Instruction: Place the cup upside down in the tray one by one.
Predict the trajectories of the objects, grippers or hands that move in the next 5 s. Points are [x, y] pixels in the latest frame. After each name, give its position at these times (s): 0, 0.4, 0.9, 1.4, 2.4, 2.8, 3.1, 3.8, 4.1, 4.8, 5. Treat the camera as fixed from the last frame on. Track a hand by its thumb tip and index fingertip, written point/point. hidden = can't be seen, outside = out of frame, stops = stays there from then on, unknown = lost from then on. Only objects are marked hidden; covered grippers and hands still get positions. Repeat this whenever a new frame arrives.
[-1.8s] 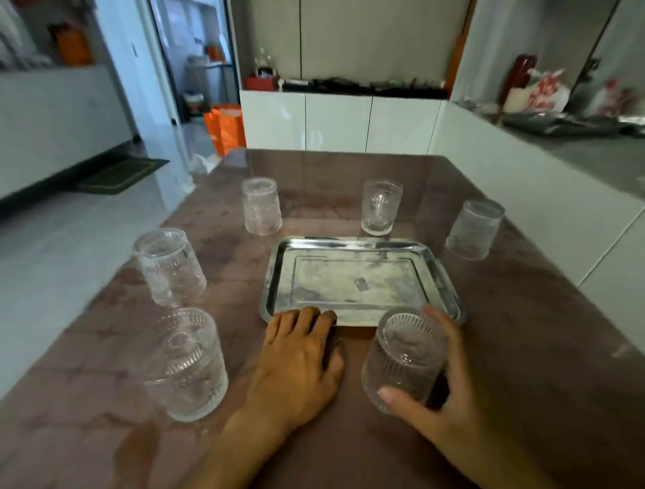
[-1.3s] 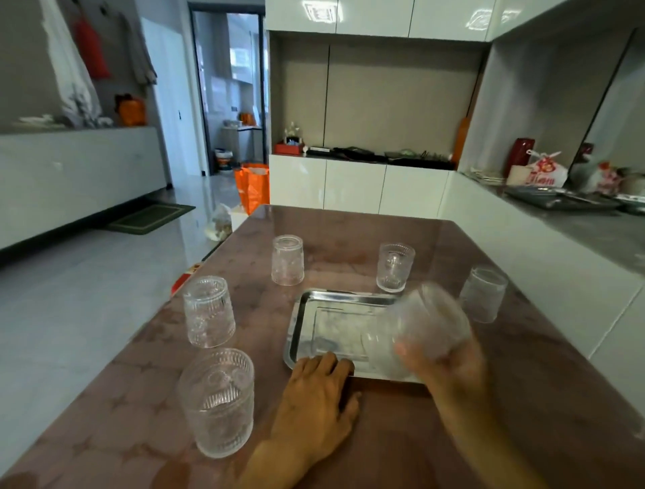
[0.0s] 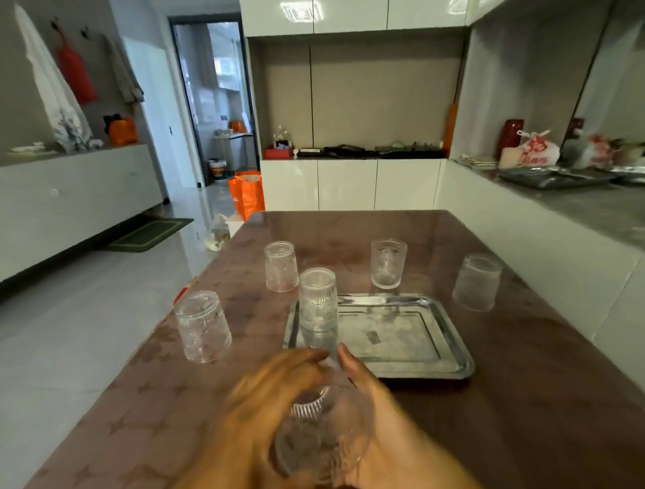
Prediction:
clear ribbed glass cup: [321, 423] [391, 295] [361, 300] [363, 293] stops
clear ribbed glass cup: [203, 326] [203, 326] [203, 326] [202, 331] [413, 292] [400, 299] stops
clear ribbed glass cup: [477, 281] [477, 281] [477, 281] [477, 281] [477, 281] [477, 281] [477, 281] [479, 284] [497, 260] [320, 330] [316, 332]
left hand: [343, 469]/[346, 373] [314, 360]/[309, 332] [317, 360]/[306, 342] [229, 322]/[194, 303] [315, 343]/[299, 323] [316, 346]/[302, 334] [316, 350]/[302, 337] [311, 337]/[304, 326] [310, 327]/[315, 319] [286, 350]/[293, 322] [286, 351]/[294, 321]
right hand: [336, 358]/[299, 382] [368, 292]/[394, 273] [340, 303]/[366, 274] [316, 374]/[330, 330] [401, 290]/[420, 270] [391, 298]/[407, 277] [413, 294]/[426, 268] [460, 289]/[490, 260] [482, 257]/[523, 241] [301, 346]/[323, 298] [300, 354]/[321, 296]

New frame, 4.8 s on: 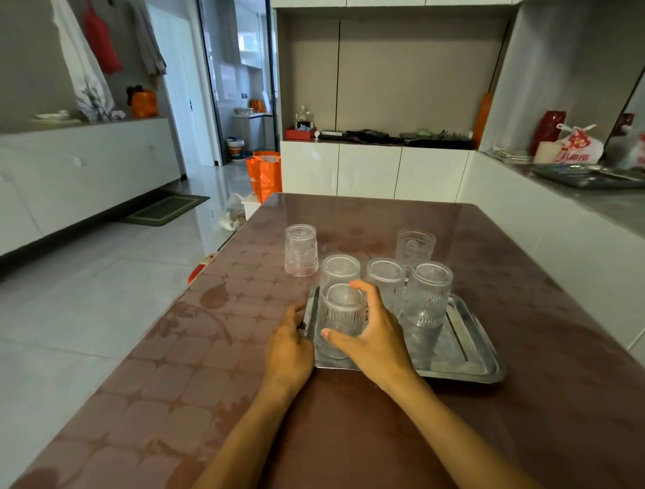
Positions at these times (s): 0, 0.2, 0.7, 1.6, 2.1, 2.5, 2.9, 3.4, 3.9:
clear ribbed glass cup: [300, 250] [300, 250] [300, 250] [370, 226] [402, 312] [394, 325] [390, 322] stops
clear ribbed glass cup: [414, 249] [414, 249] [414, 249] [414, 249] [414, 249] [414, 249] [414, 249] [414, 249] [450, 237]
left hand: [303, 335]/[312, 307] [304, 336]/[313, 306] [303, 251]/[278, 229] [390, 241]/[367, 208] [419, 335]/[403, 286] [416, 334]/[400, 282] [298, 286]/[297, 275] [287, 311]/[294, 291] [286, 308]/[292, 293]
right hand: [321, 332]/[347, 284] [320, 341]/[346, 283] [372, 359]/[380, 323] [438, 329]/[445, 307] [468, 333]/[480, 309] [461, 333]/[469, 313] [479, 280]/[491, 261] [417, 270]/[424, 249] [441, 252]/[449, 231]

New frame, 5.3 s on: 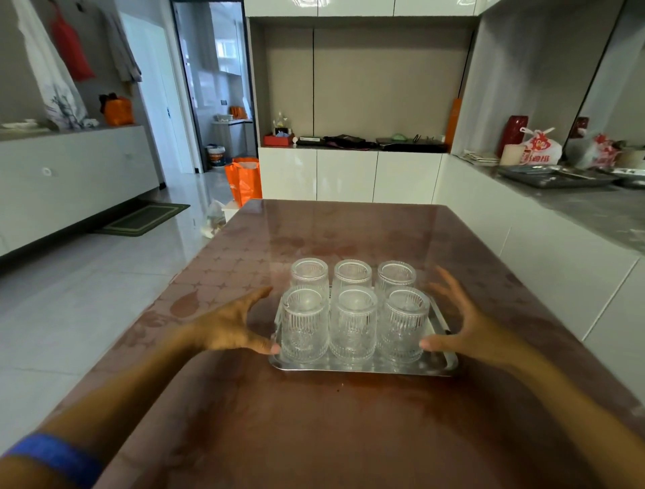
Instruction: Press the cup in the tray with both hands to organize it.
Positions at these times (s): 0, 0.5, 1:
left hand: [281, 351]/[271, 287] [289, 337]/[293, 274] [291, 291]/[294, 240]
right hand: [416, 349]/[430, 269] [412, 361]/[404, 281] [421, 304]/[420, 226]

